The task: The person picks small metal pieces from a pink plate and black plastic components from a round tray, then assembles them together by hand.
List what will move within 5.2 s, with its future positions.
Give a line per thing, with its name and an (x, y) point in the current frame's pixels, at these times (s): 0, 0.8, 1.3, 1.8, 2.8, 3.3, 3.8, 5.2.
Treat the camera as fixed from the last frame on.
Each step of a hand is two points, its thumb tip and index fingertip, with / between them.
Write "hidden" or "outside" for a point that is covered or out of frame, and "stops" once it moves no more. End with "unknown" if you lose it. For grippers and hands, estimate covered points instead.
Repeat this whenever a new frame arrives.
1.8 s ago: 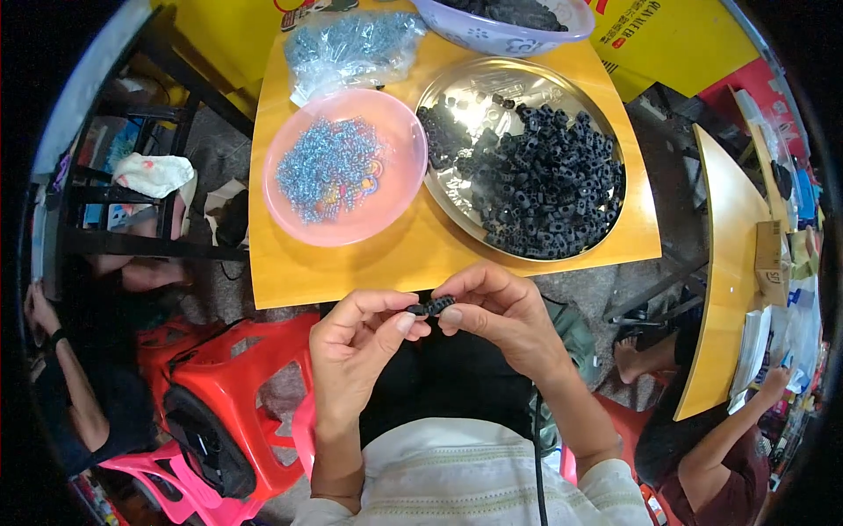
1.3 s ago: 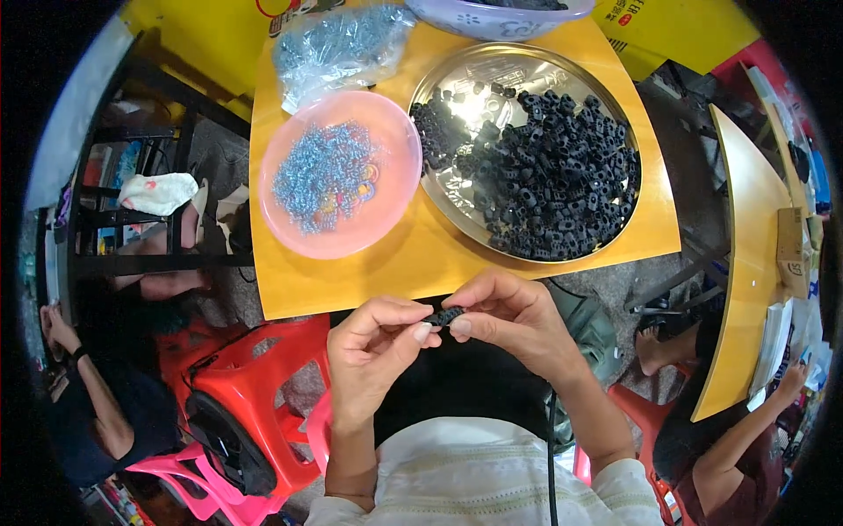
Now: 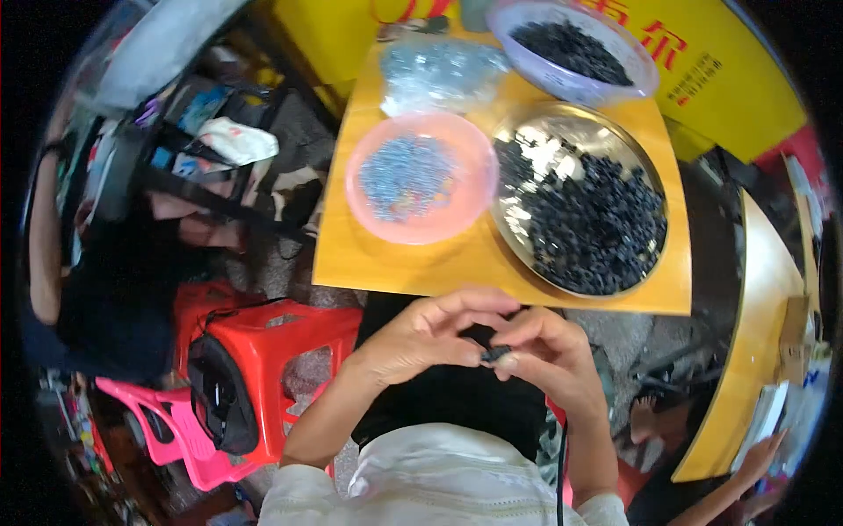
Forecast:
black plastic cord-lock housing: (499, 352) hidden hidden (461, 345) (445, 351) (455, 343) hidden hidden
small black plastic plunger: (486, 358) hidden hidden (445, 346) (441, 341) hidden hidden hidden
left hand: (484, 352)/(508, 306) (477, 421)/(499, 412) (483, 419)/(507, 411) (429, 343)/(468, 336) (429, 333)/(441, 332) (447, 352)/(467, 352) (447, 346)/(459, 356) (445, 329)/(459, 327)
right hand: (505, 366)/(503, 344) (520, 408)/(518, 398) (499, 424)/(501, 410) (472, 353)/(462, 336) (446, 372)/(453, 335) (454, 363)/(459, 322) (451, 364)/(453, 328) (593, 172)/(599, 165)

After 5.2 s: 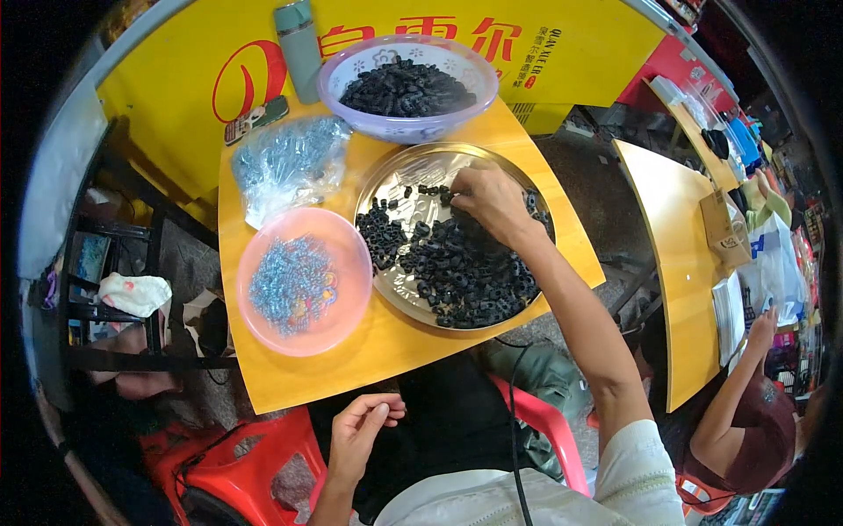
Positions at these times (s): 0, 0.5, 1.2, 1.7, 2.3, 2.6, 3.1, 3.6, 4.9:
black plastic cord-lock housing: hidden hidden (425, 196) (400, 369) (421, 369) (432, 348) (433, 360) (422, 379) (439, 340)
small metal spring: hidden hidden hidden hidden hidden hidden (368, 303) (406, 382) hidden
left hand: (384, 405)/(395, 398) (393, 406)/(402, 397) (394, 408)/(404, 398) (365, 406)/(365, 388) (376, 364)/(373, 351) (338, 277)/(339, 267) (355, 302)/(355, 293) (391, 386)/(391, 373) (408, 247)/(408, 236)
right hand: (458, 200)/(462, 190) (439, 201)/(449, 190) (432, 202)/(435, 190) (415, 374)/(399, 353) (429, 374)/(420, 362) (441, 352)/(434, 342) (443, 365)/(435, 352) (437, 382)/(424, 370) (451, 346)/(443, 338)

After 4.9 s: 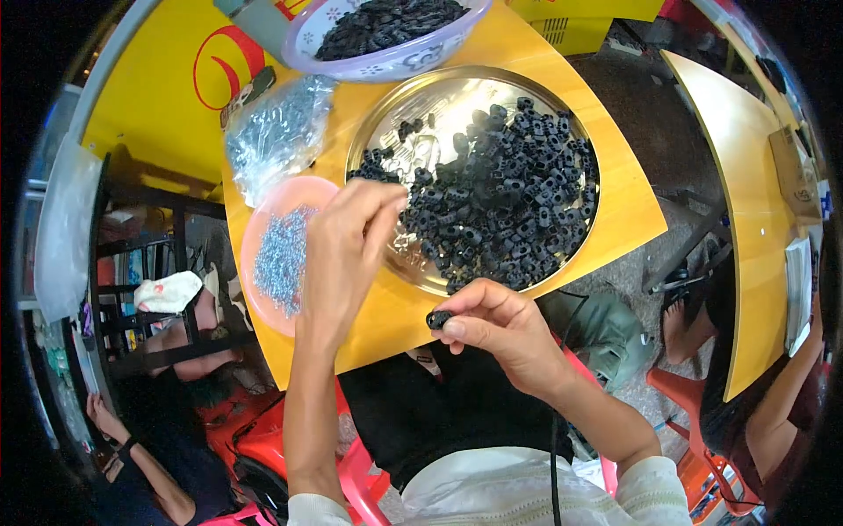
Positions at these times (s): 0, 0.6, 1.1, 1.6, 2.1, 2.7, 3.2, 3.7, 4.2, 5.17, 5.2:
black plastic cord-lock housing: (439, 320) (441, 315) (440, 309) (429, 358) (411, 382) (417, 355) (419, 354) (415, 369) (425, 355) (414, 402) (414, 401)
small black plastic plunger: hidden hidden (440, 127) (376, 379) (366, 385) (371, 367) (401, 369) (402, 374) hidden hidden hidden
left hand: (395, 207)/(396, 193) (425, 115)/(430, 106) (434, 138)/(427, 131) (367, 394)/(354, 363) (364, 393)/(350, 372) (372, 369)/(361, 355) (392, 376)/(391, 358) (399, 383)/(395, 373) (403, 369)/(410, 357) (403, 409)/(400, 382) (402, 408)/(399, 380)
right hand: (452, 327)/(445, 315) (457, 323)/(443, 307) (453, 321)/(441, 307) (445, 363)/(433, 343) (424, 390)/(412, 368) (431, 358)/(420, 339) (433, 355)/(420, 341) (429, 372)/(422, 364) (435, 364)/(429, 350) (428, 410)/(422, 396) (427, 408)/(422, 395)

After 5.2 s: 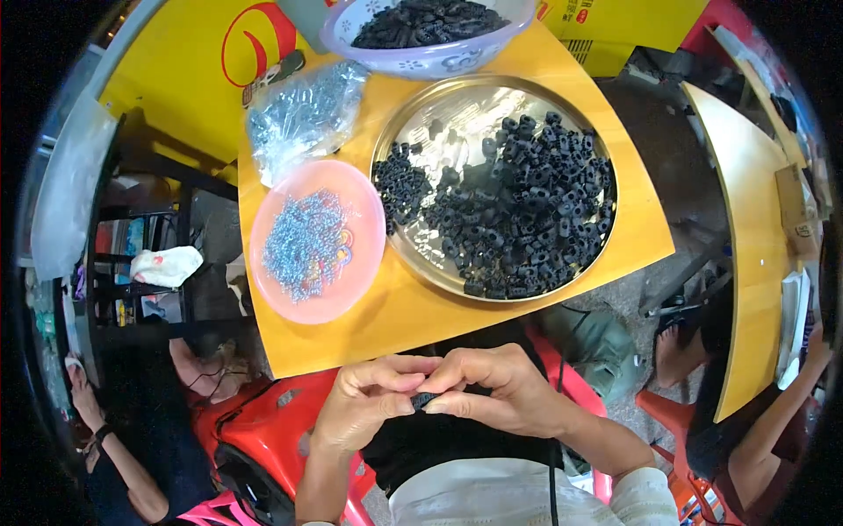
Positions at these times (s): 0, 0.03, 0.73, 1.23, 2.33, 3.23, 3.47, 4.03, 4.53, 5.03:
black plastic cord-lock housing: (424, 400) (424, 399) (493, 16) hidden hidden hidden hidden hidden hidden hidden
black plastic cord-lock housing: (449, 176) (449, 176) (449, 176) hidden (444, 341) (429, 335) (424, 342) (423, 347) (428, 341) (458, 306)
small metal spring: hidden hidden hidden hidden hidden (364, 303) (395, 329) (403, 342) hidden hidden
left hand: (410, 407)/(412, 379) (409, 405)/(411, 376) (447, 348)/(462, 326) (400, 334)/(413, 317) (352, 236)/(354, 222) (345, 293)/(353, 284) (377, 329)/(379, 316) (392, 347)/(389, 334) (399, 348)/(402, 334) (420, 318)/(437, 290)
right hand: (437, 408)/(433, 394) (437, 407)/(433, 393) (464, 16)/outside (459, 184)/(458, 174) (454, 349)/(441, 327) (439, 344)/(426, 325) (437, 350)/(427, 331) (438, 354)/(427, 337) (439, 347)/(430, 333) (470, 317)/(460, 300)

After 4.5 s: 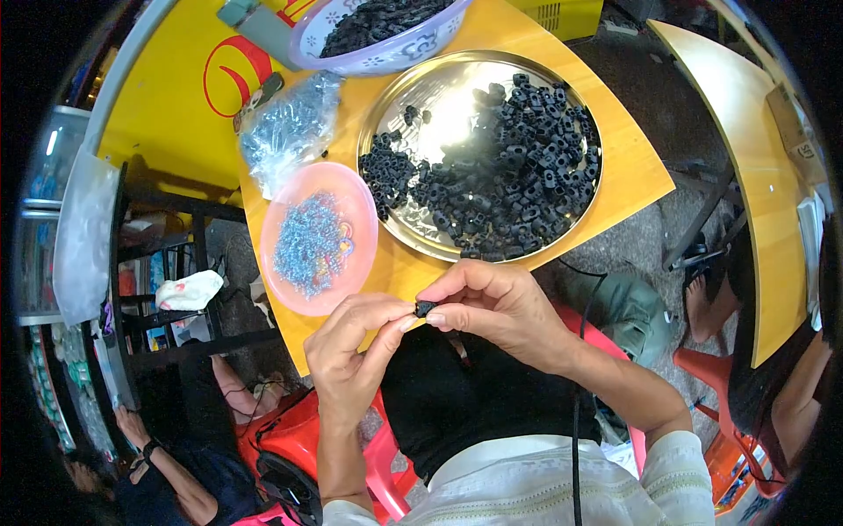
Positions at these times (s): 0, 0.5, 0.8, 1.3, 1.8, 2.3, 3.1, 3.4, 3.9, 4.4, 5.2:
black plastic cord-lock housing: (425, 309) (446, 270) (452, 266) (444, 271) (449, 269) (443, 285) (425, 318) (423, 323) (423, 320) (429, 310) (419, 359)
small black plastic plunger: hidden hidden hidden (417, 171) (401, 198) (396, 293) (404, 321) (404, 327) (406, 321) (417, 311) hidden
left hand: (400, 321)/(399, 306) (414, 288)/(424, 256) (410, 184)/(416, 163) (413, 178)/(422, 158) (397, 202)/(396, 187) (385, 301)/(390, 269) (392, 326)/(396, 310) (396, 332)/(397, 315) (400, 327)/(396, 315) (416, 323)/(416, 311) (401, 361)/(421, 340)
right hand: (438, 313)/(428, 302) (461, 277)/(450, 264) (465, 273)/(455, 258) (457, 284)/(449, 266) (461, 277)/(451, 262) (456, 296)/(444, 276) (440, 327)/(427, 310) (438, 330)/(429, 314) (441, 328)/(429, 312) (440, 317)/(437, 305) (431, 372)/(423, 351)

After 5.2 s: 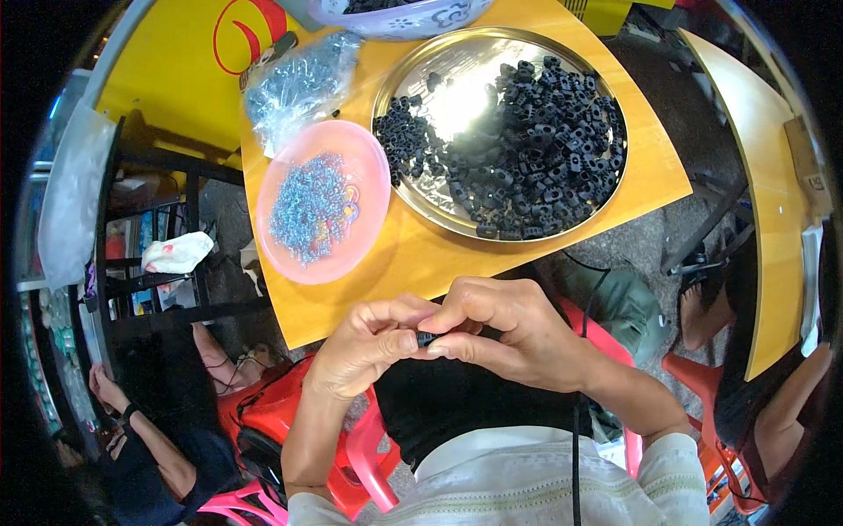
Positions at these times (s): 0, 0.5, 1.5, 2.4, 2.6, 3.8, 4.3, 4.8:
black plastic cord-lock housing: (427, 339) (458, 201) hidden hidden hidden hidden hidden hidden
black plastic cord-lock housing: hidden hidden hidden (456, 265) (455, 265) (448, 281) (447, 285) (441, 298)
left hand: (406, 340)/(428, 319) (416, 277)/(441, 236) (448, 271)/(453, 256) (439, 279)/(445, 266) (375, 272)/(378, 259) (347, 186)/(353, 169) (410, 290)/(407, 271) (420, 308)/(412, 289)
right hand: (441, 354)/(434, 330) (473, 206)/(474, 196) (494, 94)/(497, 85) (472, 279)/(451, 234) (464, 280)/(445, 245) (458, 294)/(456, 273) (463, 298)/(455, 276) (457, 311)/(445, 289)

